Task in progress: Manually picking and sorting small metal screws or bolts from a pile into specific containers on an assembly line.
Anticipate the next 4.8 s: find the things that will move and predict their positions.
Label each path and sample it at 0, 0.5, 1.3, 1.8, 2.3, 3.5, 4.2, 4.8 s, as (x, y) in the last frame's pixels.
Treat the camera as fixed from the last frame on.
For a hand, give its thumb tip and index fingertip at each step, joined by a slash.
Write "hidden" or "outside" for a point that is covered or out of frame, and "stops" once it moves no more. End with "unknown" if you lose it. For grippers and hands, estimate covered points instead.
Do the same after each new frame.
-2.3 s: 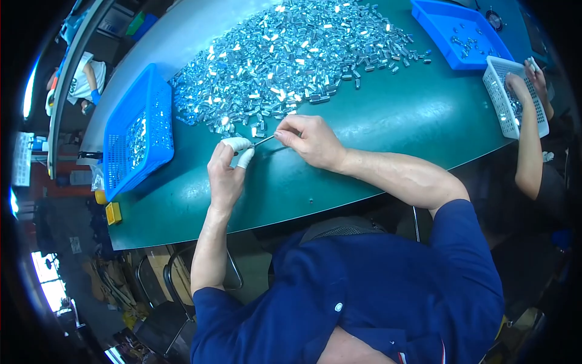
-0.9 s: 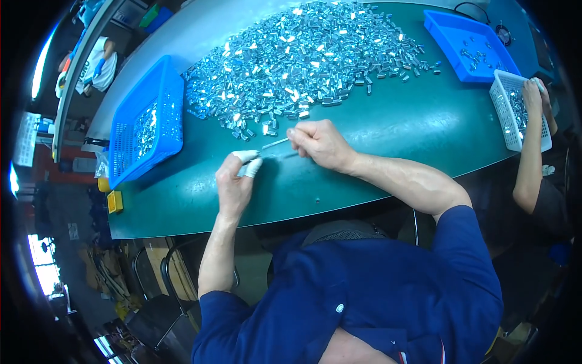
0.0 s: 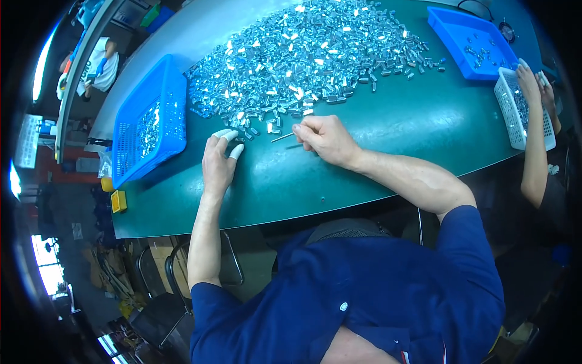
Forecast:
small metal sleeve: (239, 140) (268, 149) (285, 148) (213, 145) hidden hidden hidden hidden
small metal sleeve: hidden hidden hidden hidden (244, 138) (277, 137) hidden hidden
left hand: (238, 147)/(235, 136) (270, 153)/(264, 145) (285, 153)/(279, 148) (212, 146)/(207, 142) (242, 146)/(241, 133) (278, 142)/(273, 134) (196, 133)/(193, 120) (270, 146)/(268, 137)
right hand: (295, 126)/(302, 142) (289, 138)/(293, 139) (290, 142)/(297, 145) (298, 121)/(297, 125) (296, 124)/(297, 129) (289, 134)/(296, 147) (296, 121)/(299, 133) (294, 130)/(296, 133)

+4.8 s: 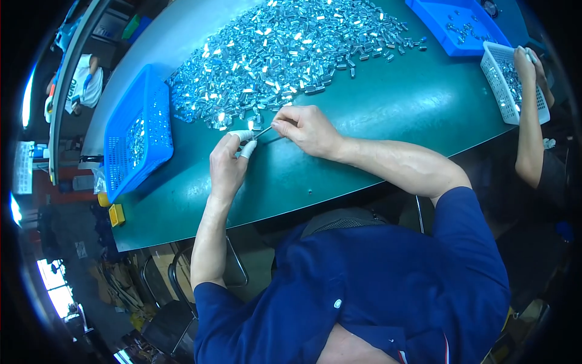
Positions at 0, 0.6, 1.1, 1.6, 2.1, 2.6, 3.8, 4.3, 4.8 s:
small metal sleeve: (254, 138) (266, 137) (220, 147) hidden hidden hidden hidden hidden hidden
small metal sleeve: hidden hidden hidden (222, 133) (223, 143) (251, 141) (217, 146) hidden hidden
left hand: (254, 143)/(251, 134) (266, 142)/(265, 134) (217, 152)/(213, 144) (222, 143)/(217, 129) (226, 147)/(220, 142) (254, 146)/(247, 140) (216, 149)/(210, 145) (188, 112)/(180, 107) (204, 98)/(202, 98)

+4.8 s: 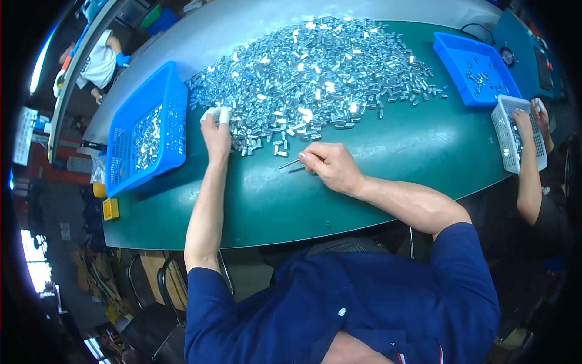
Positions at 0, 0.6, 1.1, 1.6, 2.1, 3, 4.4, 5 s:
thin metal rod tool: (290, 163) (288, 175) (278, 199) (280, 173) (256, 185) (257, 190) (266, 195) (268, 193)
small metal sleeve: hidden hidden hidden hidden (231, 170) (250, 193) (262, 198) (263, 198)
left hand: (225, 111)/(222, 110) (253, 124)/(242, 118) (221, 130)/(219, 121) (236, 173)/(234, 154) (228, 178)/(226, 170) (253, 200)/(246, 188) (264, 202)/(259, 195) (264, 202)/(260, 195)
right hand: (302, 156)/(305, 164) (298, 168)/(299, 167) (284, 191)/(283, 188) (290, 171)/(289, 167) (264, 192)/(259, 188) (270, 188)/(270, 183) (267, 189)/(278, 201) (269, 188)/(277, 191)

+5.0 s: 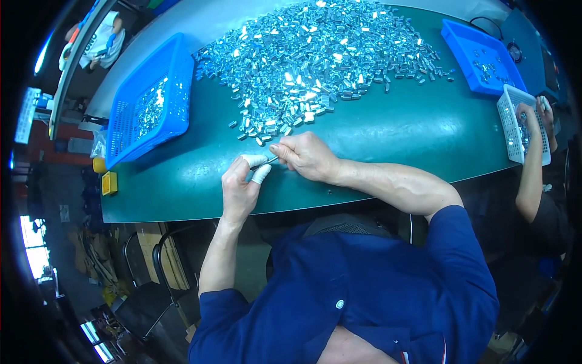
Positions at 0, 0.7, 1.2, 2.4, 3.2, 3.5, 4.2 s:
thin metal rod tool: (273, 159) (264, 142) (264, 143) (268, 144) (267, 143) (266, 143) (270, 132)
small metal sleeve: hidden hidden (237, 128) (259, 150) (259, 151) (258, 149) (150, 117)
left hand: (268, 167)/(264, 160) (183, 119)/(178, 106) (237, 134)/(237, 123) (259, 155)/(253, 145) (261, 154)/(261, 148) (259, 152)/(260, 147) (159, 120)/(156, 115)
right hand: (273, 153)/(282, 157) (278, 136)/(284, 145) (277, 140)/(281, 144) (279, 141)/(279, 144) (267, 146)/(277, 152) (271, 149)/(274, 145) (285, 121)/(288, 140)

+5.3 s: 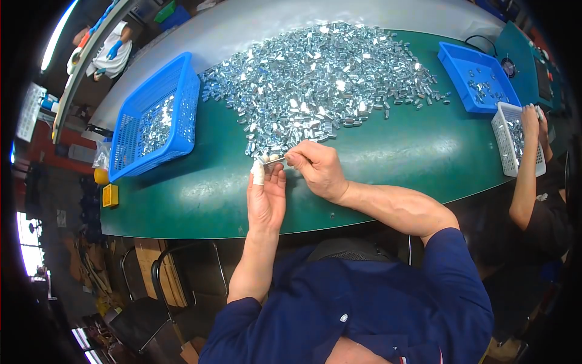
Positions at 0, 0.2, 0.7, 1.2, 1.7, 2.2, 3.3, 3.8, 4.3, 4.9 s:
thin metal rod tool: (276, 160) (279, 154) (276, 146) (280, 152) (272, 171) (279, 175) (279, 152) (275, 153) (274, 160) (273, 166)
small metal sleeve: (262, 163) (266, 155) (266, 139) (274, 145) (268, 172) (277, 177) hidden hidden hidden hidden
small metal sleeve: hidden hidden hidden hidden hidden hidden hidden (251, 158) (262, 163) (266, 167)
left hand: (258, 166)/(264, 157) (257, 159)/(265, 150) (262, 145)/(270, 136) (266, 146)/(267, 140) (267, 176)/(267, 171) (275, 183)/(273, 178) (168, 135)/(164, 129) (249, 163)/(247, 155) (259, 168)/(258, 159) (264, 170)/(264, 162)
right hand: (289, 157)/(289, 157) (293, 151)/(293, 151) (287, 159)/(290, 161) (285, 158)/(288, 159) (282, 172)/(284, 167) (281, 170)/(290, 176) (292, 144)/(295, 161) (287, 149)/(290, 159) (286, 154)/(290, 166) (279, 162)/(285, 174)

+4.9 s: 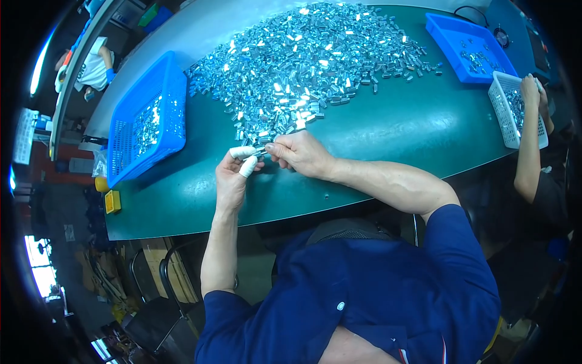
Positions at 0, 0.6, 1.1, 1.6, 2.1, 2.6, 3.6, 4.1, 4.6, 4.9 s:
thin metal rod tool: (262, 153) (260, 158) (262, 137) (258, 144) (261, 153) (265, 154) (264, 143) stops
small metal sleeve: (256, 155) (249, 159) (195, 134) hidden hidden hidden hidden hidden hidden hidden
small metal sleeve: hidden hidden hidden (239, 153) (252, 158) (263, 158) hidden hidden hidden hidden
small metal sleeve: hidden hidden hidden hidden hidden hidden (232, 145) (247, 153) (255, 151) (256, 152)
left hand: (254, 158)/(253, 150) (247, 161)/(244, 155) (192, 139)/(189, 130) (236, 158)/(234, 151) (250, 163)/(247, 155) (264, 166)/(260, 158) (227, 154)/(230, 138) (246, 159)/(241, 152) (252, 159)/(248, 153) (254, 159)/(251, 152)
right hand: (267, 148)/(275, 159) (268, 150)/(276, 164) (276, 129)/(280, 145) (271, 139)/(278, 150) (270, 150)/(274, 151) (268, 149)/(279, 158) (274, 131)/(279, 147) (270, 143)/(278, 151) (268, 142)/(276, 144) (267, 141)/(274, 145)

